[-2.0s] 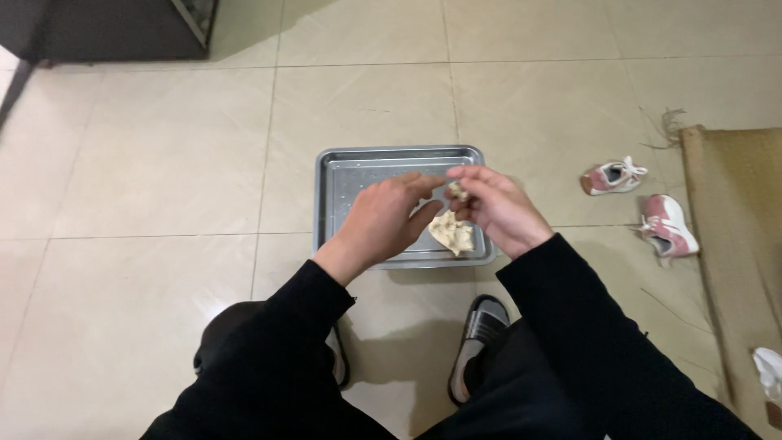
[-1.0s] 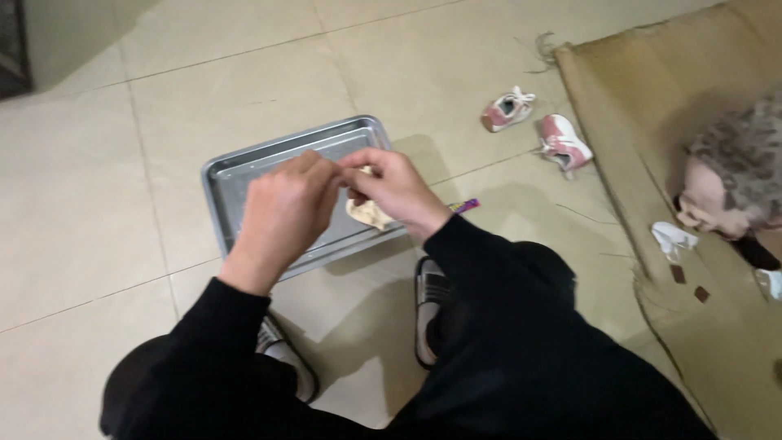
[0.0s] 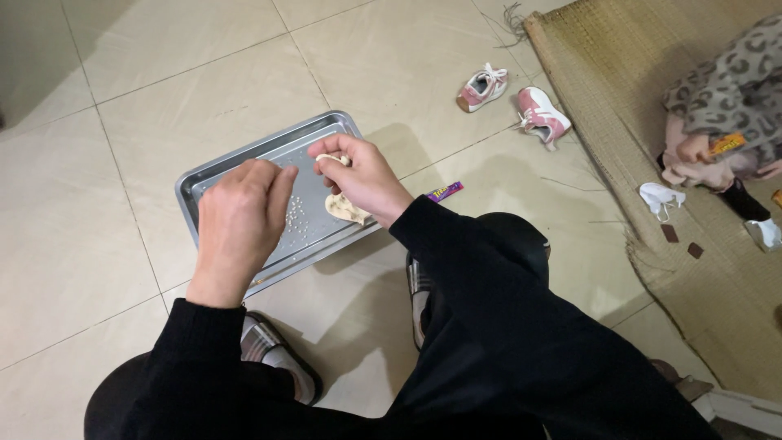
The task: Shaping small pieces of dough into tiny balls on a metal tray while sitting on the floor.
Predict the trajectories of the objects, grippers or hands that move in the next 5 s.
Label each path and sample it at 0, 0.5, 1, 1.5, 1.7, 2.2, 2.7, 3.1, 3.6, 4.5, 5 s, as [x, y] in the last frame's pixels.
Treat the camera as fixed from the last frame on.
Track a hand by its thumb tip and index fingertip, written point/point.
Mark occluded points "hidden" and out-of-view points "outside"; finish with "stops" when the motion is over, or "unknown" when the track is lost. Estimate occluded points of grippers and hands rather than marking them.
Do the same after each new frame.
small piece of dough: [332, 159] [330, 165] [335, 161] [300, 180] [302, 179] [311, 169] [320, 160] [312, 179] [328, 196] hidden hidden
orange candy wrapper: [726, 144] [726, 144] [726, 144] [726, 144] [726, 144] [726, 144] [726, 144] [726, 144] [726, 144] outside [692, 91]
left hand: [289, 169]/[278, 191] [282, 177]/[267, 196] [280, 184]/[267, 197] [292, 191]/[298, 175] [292, 190]/[297, 184] [276, 175]/[278, 175] [289, 183]/[275, 205] [331, 212]/[317, 168] [329, 205]/[324, 196] [339, 203]/[334, 185] [332, 213]/[333, 200]
right hand: [321, 165]/[312, 155] [327, 160]/[315, 159] [325, 161]/[310, 156] [310, 182]/[291, 168] [308, 178]/[296, 181] [306, 183]/[314, 202] [327, 165]/[316, 159] [318, 173]/[305, 157] [606, 108]/[589, 104] outside/[776, 101] [682, 125]/[707, 111]

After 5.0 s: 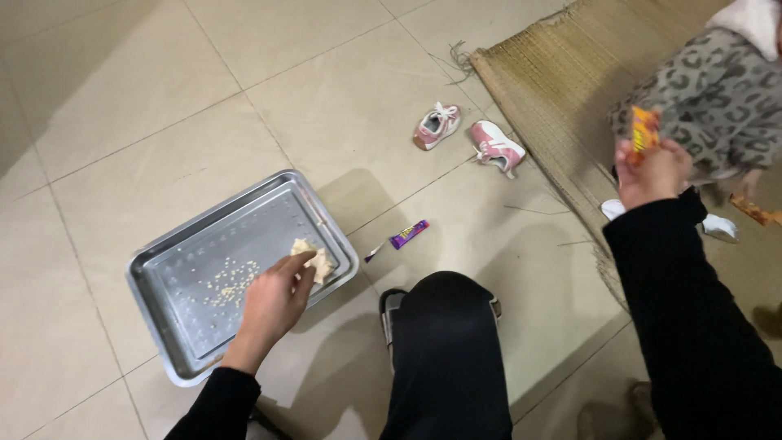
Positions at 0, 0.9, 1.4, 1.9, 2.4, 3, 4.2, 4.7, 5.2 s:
orange candy wrapper: [644, 132] [208, 268] [204, 304] [200, 308] [186, 339] [181, 347] [249, 245] [354, 203] [313, 221]
left hand: [310, 273]/[311, 259] [219, 249]/[209, 234] [229, 252]/[231, 245] [243, 262]/[245, 261] [242, 275]/[238, 282] [241, 280]/[238, 302] [235, 253]/[242, 274] [354, 260]/[350, 266] [354, 234]/[358, 250]
right hand: [647, 156]/[669, 140] [270, 246]/[261, 224] [256, 264]/[256, 252] [254, 261]/[255, 256] [253, 267]/[247, 277] [251, 269]/[245, 282] [357, 187]/[349, 190] [446, 156]/[443, 156] [402, 164]/[406, 173]

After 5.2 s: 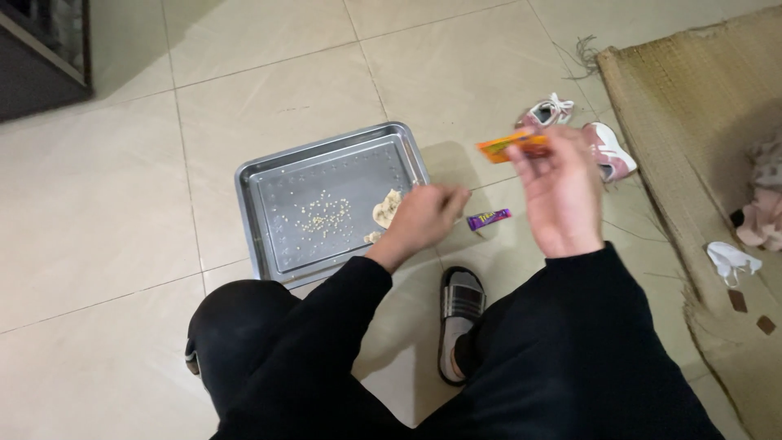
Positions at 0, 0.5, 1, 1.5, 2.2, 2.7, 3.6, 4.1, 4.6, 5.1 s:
orange candy wrapper: [516, 147] [372, 156] [390, 159] [407, 160] [396, 178] [407, 178] [409, 188] [425, 178] [414, 173] [416, 170]
left hand: [464, 195]/[457, 214] [372, 179]/[376, 187] [372, 202]/[378, 198] [381, 201]/[392, 196] [376, 204]/[376, 210] [384, 200]/[391, 204] [398, 218]/[393, 229] [393, 206]/[394, 216] [394, 213]/[394, 215] [389, 199]/[386, 214]
right hand: [555, 125]/[558, 136] [394, 173]/[399, 145] [401, 158]/[390, 157] [417, 159]/[407, 153] [404, 168]/[393, 168] [419, 159]/[398, 169] [395, 172]/[402, 189] [418, 166]/[420, 179] [407, 174]/[387, 177] [407, 170]/[388, 183]

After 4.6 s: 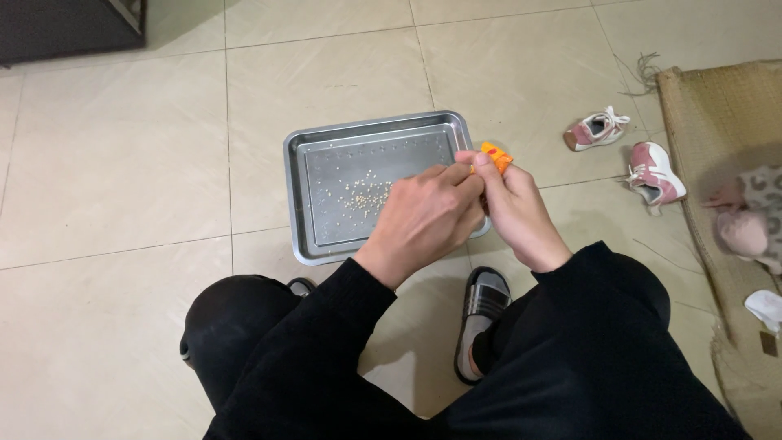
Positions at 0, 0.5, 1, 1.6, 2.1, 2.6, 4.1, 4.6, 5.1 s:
orange candy wrapper: [494, 160] [499, 156] [514, 160] [504, 142] [463, 123] [454, 134] [455, 122] [446, 131] [467, 152]
left hand: [469, 196]/[467, 198] [470, 181]/[462, 195] [479, 186]/[479, 180] [483, 180]/[476, 178] [460, 161]/[461, 170] [470, 165]/[468, 184] [459, 168]/[452, 185] [477, 167]/[468, 190] [488, 204]/[472, 219]
right hand: [484, 160]/[458, 161] [486, 155]/[462, 166] [532, 129]/[511, 139] [515, 145]/[496, 138] [494, 157]/[485, 181] [502, 155]/[489, 176] [490, 159]/[483, 193] [493, 159]/[493, 190] [510, 153]/[506, 180]

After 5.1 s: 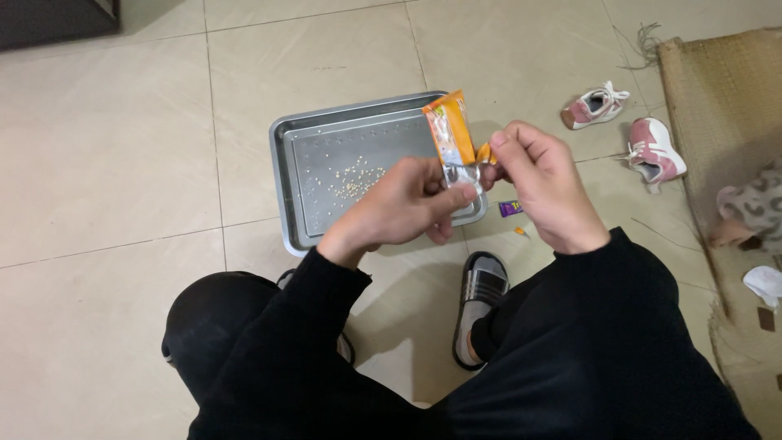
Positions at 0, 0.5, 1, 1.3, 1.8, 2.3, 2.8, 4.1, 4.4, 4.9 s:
orange candy wrapper: [453, 134] [479, 187] [545, 181] [512, 185] [523, 223] [517, 223] [517, 228] [549, 224] [573, 233] outside
chocolate bar in silver foil: [462, 178] [473, 215] [467, 174] [457, 166] [472, 155] [469, 152] [453, 164] [467, 160] [468, 167] [741, 140]
left hand: [476, 188]/[461, 204] [476, 235]/[461, 248] [472, 211]/[453, 235] [457, 207]/[431, 223] [457, 169]/[455, 183] [461, 177]/[450, 144] [414, 159]/[429, 120] [409, 158]/[420, 100] [420, 159]/[433, 100] [431, 171]/[430, 121]
right hand: [498, 134]/[495, 163] [488, 134]/[474, 148] [560, 111]/[543, 116] [451, 163]/[468, 155] [486, 155]/[479, 156] [486, 152]/[479, 162] [486, 163]/[467, 140] [505, 140]/[485, 151] [497, 156]/[493, 177] [761, 163]/[739, 157]

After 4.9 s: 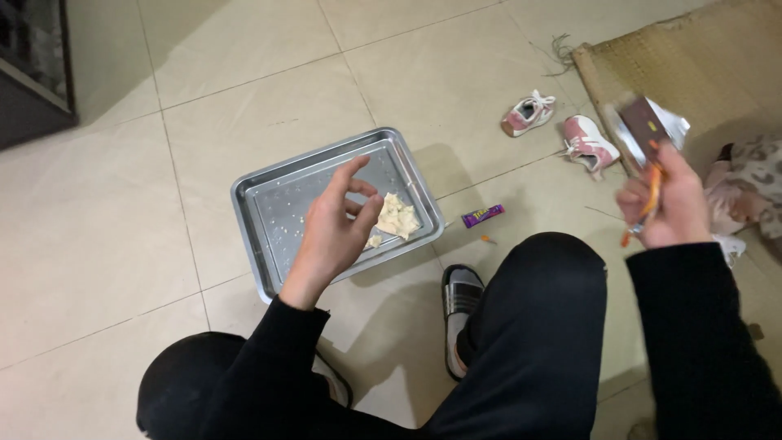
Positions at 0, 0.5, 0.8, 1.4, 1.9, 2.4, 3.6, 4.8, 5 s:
small piece of dough: [373, 242] [373, 242] [373, 242] [373, 242] [373, 242] [373, 242] hidden [348, 188] [347, 189]
orange candy wrapper: [649, 203] [707, 235] [719, 237] [717, 224] [623, 229] [452, 242] stops
chocolate bar in silver foil: [645, 127] [721, 189] [733, 195] [727, 192] [772, 177] hidden hidden hidden hidden
left hand: [377, 205]/[366, 160] [379, 211]/[379, 182] [378, 214]/[378, 186] [374, 219]/[376, 195] [378, 221]/[378, 197] [361, 237]/[359, 212] [364, 244]/[364, 240] [341, 196]/[347, 184] [335, 195]/[341, 188]
right hand: [668, 144]/[649, 141] [719, 209]/[714, 204] [730, 210]/[721, 199] [720, 202]/[710, 196] [625, 212]/[618, 209] [544, 171]/[541, 178] [393, 219]/[388, 201] [354, 188]/[338, 180] [360, 189]/[348, 195]

